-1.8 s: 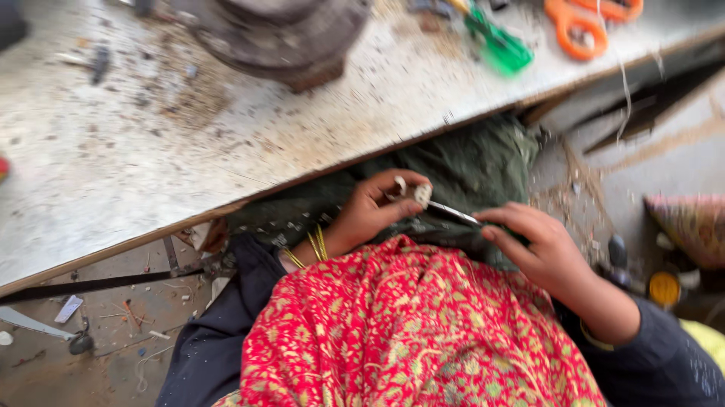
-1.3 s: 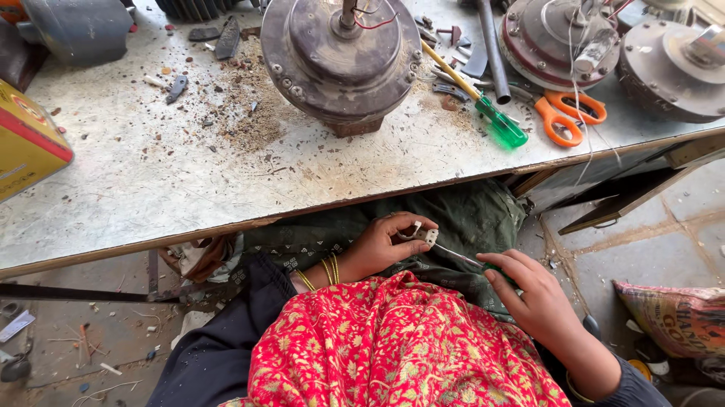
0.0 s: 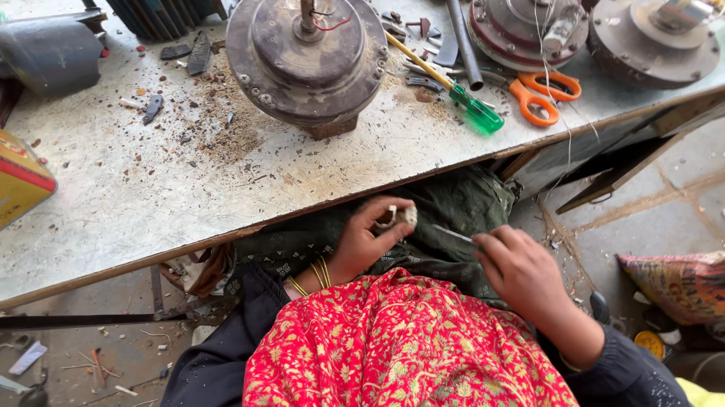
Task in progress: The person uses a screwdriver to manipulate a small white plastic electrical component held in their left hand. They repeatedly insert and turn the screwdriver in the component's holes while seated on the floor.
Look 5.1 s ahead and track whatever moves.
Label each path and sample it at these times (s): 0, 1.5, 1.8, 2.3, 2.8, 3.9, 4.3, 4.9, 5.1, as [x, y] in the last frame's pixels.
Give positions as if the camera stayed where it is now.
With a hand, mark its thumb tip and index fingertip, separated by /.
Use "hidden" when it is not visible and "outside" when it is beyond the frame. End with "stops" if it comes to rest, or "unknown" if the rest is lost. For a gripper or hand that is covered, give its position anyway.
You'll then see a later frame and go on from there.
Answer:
small white plastic terminal connector: [407, 215] [412, 232] [414, 235] [411, 243] [408, 241] [405, 235] [407, 229] [391, 233] [390, 233]
small green-handled screwdriver: [475, 242] [463, 252] [465, 254] [453, 258] [451, 258] [450, 249] [453, 249] [451, 253] [442, 260]
left hand: [407, 228]/[408, 205] [406, 236]/[417, 221] [409, 240]/[419, 224] [411, 251]/[418, 238] [411, 251]/[417, 238] [406, 243]/[411, 230] [410, 239]/[415, 223] [384, 232]/[396, 223] [384, 230]/[396, 224]
right hand: [478, 255]/[478, 240] [472, 268]/[464, 250] [476, 270]/[468, 253] [467, 274]/[455, 254] [465, 272]/[453, 255] [458, 259]/[455, 244] [458, 259]/[456, 241] [452, 266]/[454, 249] [449, 275]/[443, 260]

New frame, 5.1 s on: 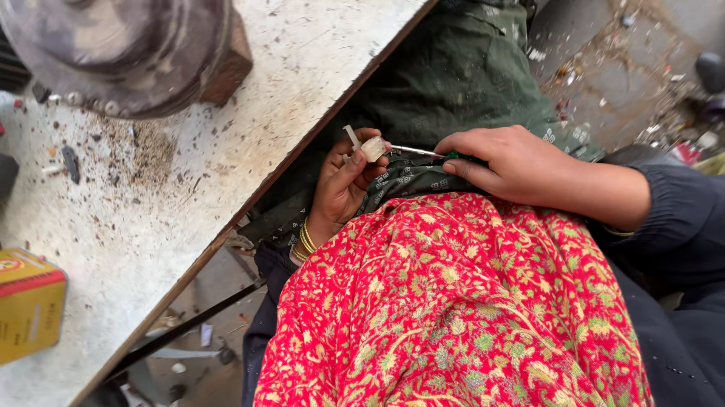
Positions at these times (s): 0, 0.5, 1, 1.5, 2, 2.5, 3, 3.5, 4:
small white plastic terminal connector: [370, 148] [374, 155] [378, 160] [383, 164] [380, 160] [380, 160] [380, 162] [367, 165] [372, 170]
small green-handled screwdriver: [439, 155] [441, 164] [441, 168] [438, 162] [440, 164] [437, 159] [441, 161] [442, 172] [442, 181]
left hand: [359, 151]/[374, 132] [362, 156]/[377, 140] [366, 160]/[380, 145] [380, 170]/[386, 152] [376, 166]/[381, 148] [376, 166]/[382, 148] [374, 166]/[381, 147] [352, 161]/[373, 149] [359, 166]/[378, 157]
right hand: [451, 171]/[443, 152] [457, 182]/[447, 164] [457, 187]/[448, 168] [472, 179]/[445, 156] [450, 176]/[446, 158] [462, 174]/[439, 153] [474, 180]/[449, 157] [461, 191]/[453, 171] [456, 191]/[445, 178]

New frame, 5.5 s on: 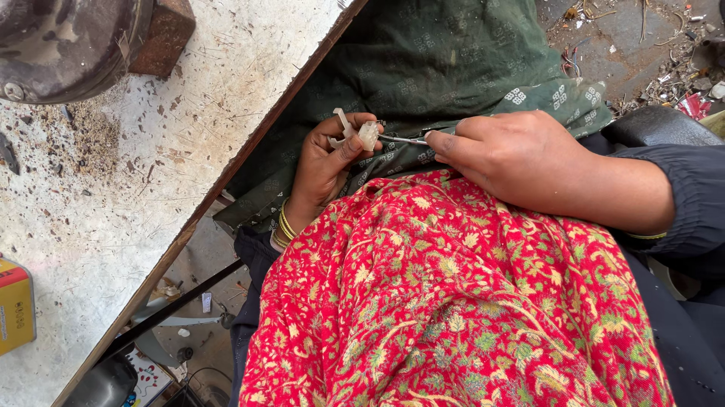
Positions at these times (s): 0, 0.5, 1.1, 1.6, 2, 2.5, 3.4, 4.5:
small white plastic terminal connector: [366, 135] [364, 134] [368, 141] [365, 130] [354, 142] [357, 148] [370, 144] [361, 152]
small green-handled screwdriver: [428, 142] [428, 132] [447, 128] [439, 126] [430, 135] [429, 148] stops
left hand: [359, 139]/[370, 117] [355, 135]/[368, 117] [368, 154]/[364, 127] [358, 138]/[358, 118] [351, 152]/[354, 120] [352, 155]/[360, 128] [371, 152]/[373, 128] [355, 157]/[363, 133]
right hand: [453, 165]/[436, 142] [466, 149]/[431, 129] [472, 151]/[458, 122] [460, 148]/[454, 121] [448, 162]/[439, 132] [447, 174]/[434, 142] [452, 167]/[424, 133] [458, 177]/[430, 140]

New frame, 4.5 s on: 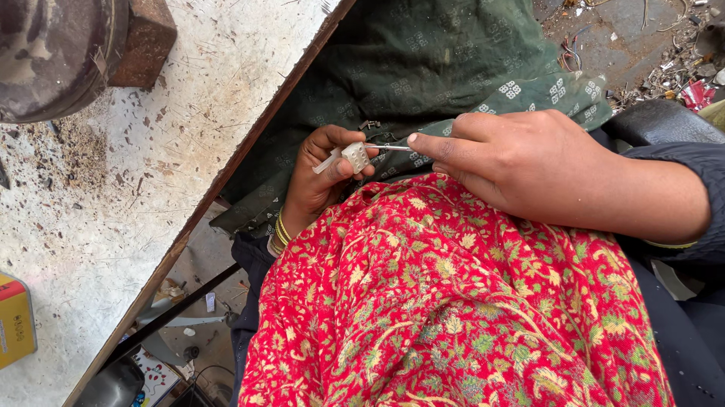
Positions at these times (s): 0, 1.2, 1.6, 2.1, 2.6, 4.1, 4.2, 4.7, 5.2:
small white plastic terminal connector: [353, 156] [367, 156] [366, 154] [370, 154] [353, 161] [363, 160] [366, 162] [377, 167] [372, 162]
small green-handled screwdriver: [424, 150] [430, 156] [432, 150] [432, 153] [441, 156] [430, 161] [433, 163] [436, 169] [433, 158]
left hand: [347, 162]/[355, 137] [369, 165]/[369, 139] [367, 159]/[368, 137] [376, 166]/[372, 139] [355, 173]/[353, 141] [353, 166]/[356, 147] [357, 169]/[358, 152] [371, 175]/[367, 164] [366, 163]/[364, 151]
right hand: [451, 180]/[420, 143] [454, 183]/[421, 145] [460, 171]/[418, 142] [446, 175]/[426, 150] [453, 167]/[428, 149] [451, 183]/[430, 155] [453, 184]/[436, 160] [468, 196]/[424, 163] [464, 182]/[421, 155]

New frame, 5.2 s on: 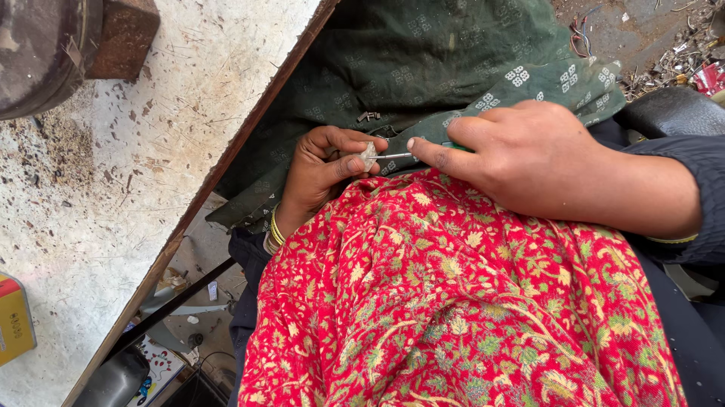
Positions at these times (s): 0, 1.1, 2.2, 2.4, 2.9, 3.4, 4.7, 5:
small white plastic terminal connector: [367, 156] [354, 167] [350, 178] [352, 181] [356, 179] [362, 187] [361, 202] [347, 198]
small green-handled screwdriver: [431, 151] [428, 140] [426, 172] [430, 178] [432, 180] [445, 182] [450, 191] [428, 192]
left hand: [361, 158]/[359, 145] [370, 172]/[356, 149] [362, 196]/[346, 170] [361, 200]/[344, 171] [366, 196]/[350, 170] [371, 202]/[362, 178] [365, 225]/[366, 208] [357, 219]/[349, 199]
right hand: [463, 176]/[418, 149] [442, 148]/[434, 133] [465, 204]/[427, 164] [485, 207]/[423, 171] [482, 220]/[424, 174] [511, 207]/[435, 174] [483, 213]/[443, 186] [456, 215]/[415, 185]

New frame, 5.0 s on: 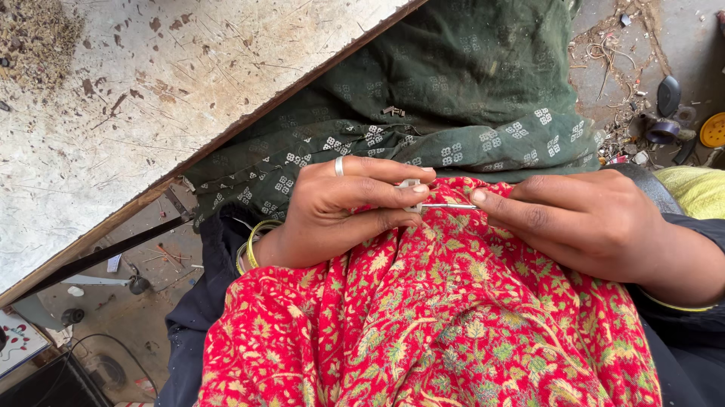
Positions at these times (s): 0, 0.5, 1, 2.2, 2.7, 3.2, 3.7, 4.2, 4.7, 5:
small white plastic terminal connector: [411, 194] [406, 193] [415, 204] [427, 207] [402, 188] [402, 201] [412, 233] stops
small green-handled screwdriver: [484, 208] [492, 199] [498, 219] [487, 235] [500, 218] [501, 223] [517, 223] [492, 238] [479, 233] [471, 229]
left hand: [411, 219]/[419, 196] [407, 197]/[419, 178] [406, 226]/[419, 198] [421, 222]/[433, 207] [386, 193]/[403, 168] [380, 197]/[401, 182] [394, 251]/[400, 240] [402, 237]/[401, 231] [407, 239]/[406, 222] [408, 253]/[412, 222]
right hand: [501, 236]/[479, 198] [536, 217]/[479, 186] [529, 254]/[498, 200] [521, 274]/[483, 223] [526, 265]/[501, 206] [524, 259]/[501, 211] [539, 251]/[526, 206] [520, 269]/[497, 226] [502, 261]/[479, 226] [495, 253]/[476, 219]

